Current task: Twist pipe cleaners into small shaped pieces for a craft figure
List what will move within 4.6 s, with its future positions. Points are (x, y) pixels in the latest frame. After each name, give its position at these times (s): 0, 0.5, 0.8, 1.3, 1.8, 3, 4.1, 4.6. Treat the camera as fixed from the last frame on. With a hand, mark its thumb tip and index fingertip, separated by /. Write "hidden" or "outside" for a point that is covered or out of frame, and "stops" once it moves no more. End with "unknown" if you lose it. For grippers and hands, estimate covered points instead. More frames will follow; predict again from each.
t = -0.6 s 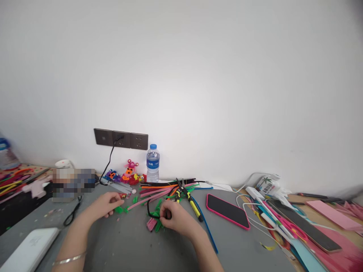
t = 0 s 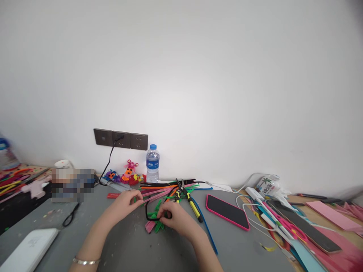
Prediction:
black pipe cleaner: (153, 219) (197, 169) (209, 180) (162, 199) (171, 190) (163, 185) (166, 190) (162, 186)
left hand: (144, 200)/(142, 204) (140, 203)/(140, 202) (144, 196)/(145, 189) (151, 200)/(158, 186) (152, 199)/(157, 200) (156, 191)/(153, 205) (157, 196)/(156, 211) (158, 199)/(161, 208)
right hand: (164, 220)/(158, 220) (194, 182)/(195, 183) (197, 183)/(196, 182) (171, 195)/(163, 196) (176, 191)/(168, 186) (173, 193)/(168, 179) (190, 186)/(187, 177) (182, 184)/(177, 181)

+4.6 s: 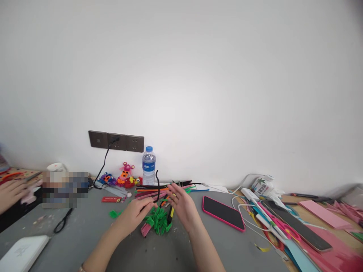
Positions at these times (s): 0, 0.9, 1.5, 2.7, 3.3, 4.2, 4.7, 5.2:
black pipe cleaner: (158, 189) (160, 195) (159, 191) (156, 169) (156, 183) (161, 190) (159, 194) (160, 194)
yellow and black pliers: (172, 212) (172, 212) (172, 212) (176, 197) (183, 196) (204, 191) (194, 194) (186, 196)
left hand: (154, 202)/(157, 211) (155, 200)/(141, 214) (150, 197)/(141, 208) (143, 193)/(146, 195) (144, 195)/(148, 194) (145, 198)/(150, 196) (149, 205)/(154, 203) (148, 202)/(153, 203)
right hand: (179, 186)/(173, 183) (179, 185)/(173, 188) (183, 184)/(179, 187) (171, 200)/(178, 188) (181, 199)/(184, 184) (208, 188)/(205, 179) (191, 196)/(190, 183) (185, 201)/(182, 187)

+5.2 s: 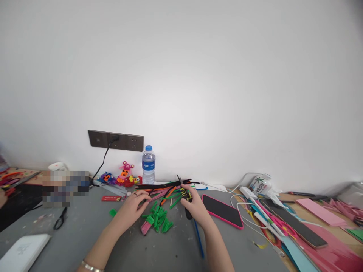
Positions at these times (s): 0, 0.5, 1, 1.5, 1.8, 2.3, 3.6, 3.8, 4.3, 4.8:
black pipe cleaner: (160, 193) (161, 193) (159, 194) (150, 193) stops
yellow and black pliers: (185, 195) (180, 200) stops
pink pipe cleaner flower with green stem: (146, 225) (146, 225) (146, 225) (146, 232) (144, 236) stops
left hand: (148, 201)/(152, 202) (148, 204)/(153, 204) (148, 204)/(153, 203) (157, 210)/(156, 218) (156, 213)/(158, 211) unknown
right hand: (184, 199)/(182, 186) (181, 209)/(176, 189) (182, 215)/(174, 194) (179, 210)/(174, 195) (179, 205)/(173, 193) (127, 230)/(111, 228) (163, 212)/(158, 206) (162, 216)/(155, 206) (159, 211)/(154, 208) (163, 203)/(155, 201)

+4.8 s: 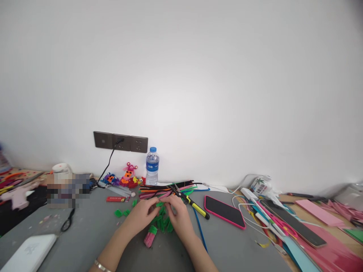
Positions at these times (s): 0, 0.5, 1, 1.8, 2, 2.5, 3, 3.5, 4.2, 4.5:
small folded green pipe cleaner piece: (160, 204) (162, 197) (162, 202) (160, 204) (159, 203) (144, 187) (125, 176) (136, 182) hidden hidden
long green pipe cleaner: hidden hidden hidden hidden hidden (184, 191) (184, 191) (184, 191) (176, 195) (175, 195)
left hand: (159, 206)/(161, 211) (157, 201)/(158, 211) (158, 207)/(156, 221) (162, 209)/(165, 204) (161, 206)/(163, 203) (143, 189)/(143, 189) (122, 178)/(122, 176) (133, 184)/(133, 183) (152, 207)/(151, 212) (155, 212)/(153, 219)
right hand: (168, 204)/(160, 201) (172, 196)/(170, 197) (169, 204)/(166, 200) (164, 202)/(163, 203) (164, 202)/(164, 203) (169, 200)/(166, 198) (158, 220)/(156, 219) (160, 218)/(158, 219) (179, 198)/(175, 194) (182, 197)/(179, 194)

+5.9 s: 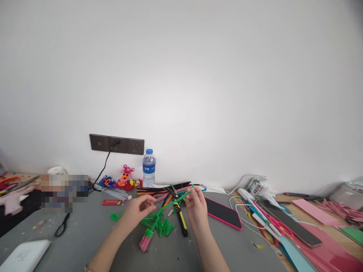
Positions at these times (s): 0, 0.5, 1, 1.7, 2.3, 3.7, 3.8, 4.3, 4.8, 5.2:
long green pipe cleaner: (177, 199) (171, 196) (171, 194) (167, 193) (174, 198) (174, 197) (174, 197) (171, 196) (175, 196) (172, 199)
left hand: (155, 205)/(156, 203) (155, 201)/(153, 203) (157, 207)/(157, 208) (162, 216)/(159, 220) (155, 200)/(156, 201) (157, 198)/(155, 204) (158, 198)/(154, 205) (163, 217)/(155, 219) (158, 199)/(156, 208) (154, 195)/(152, 201)
right hand: (192, 188)/(193, 189) (175, 194)/(174, 193) (167, 197)/(167, 205) (164, 200)/(165, 208) (166, 199)/(167, 201) (169, 197)/(168, 198) (169, 198)/(168, 199) (169, 198)/(169, 204) (172, 195)/(171, 198) (167, 198)/(167, 202)

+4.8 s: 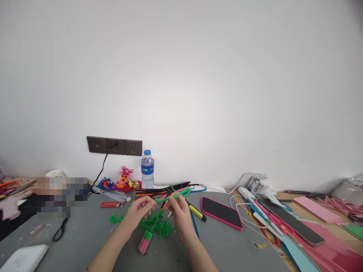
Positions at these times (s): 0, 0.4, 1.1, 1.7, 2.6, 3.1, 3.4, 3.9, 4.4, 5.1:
long green pipe cleaner: (173, 197) (170, 200) (171, 201) (171, 200) (167, 203) (169, 200) stops
left hand: (156, 201)/(154, 209) (152, 196)/(151, 202) (153, 197)/(150, 204) (146, 193)/(145, 198) (151, 197)/(151, 198) (153, 198)/(152, 205) (154, 199)/(154, 206) (159, 209)/(159, 213) (155, 202)/(154, 202) (155, 201)/(154, 203)
right hand: (170, 196)/(170, 199) (165, 200)/(165, 203) (164, 200)/(165, 204) (167, 199)/(167, 202) (163, 202)/(164, 205) (165, 200)/(165, 202) (170, 198)/(167, 202) (172, 196)/(171, 202) (172, 197)/(169, 201) (171, 197)/(168, 200)

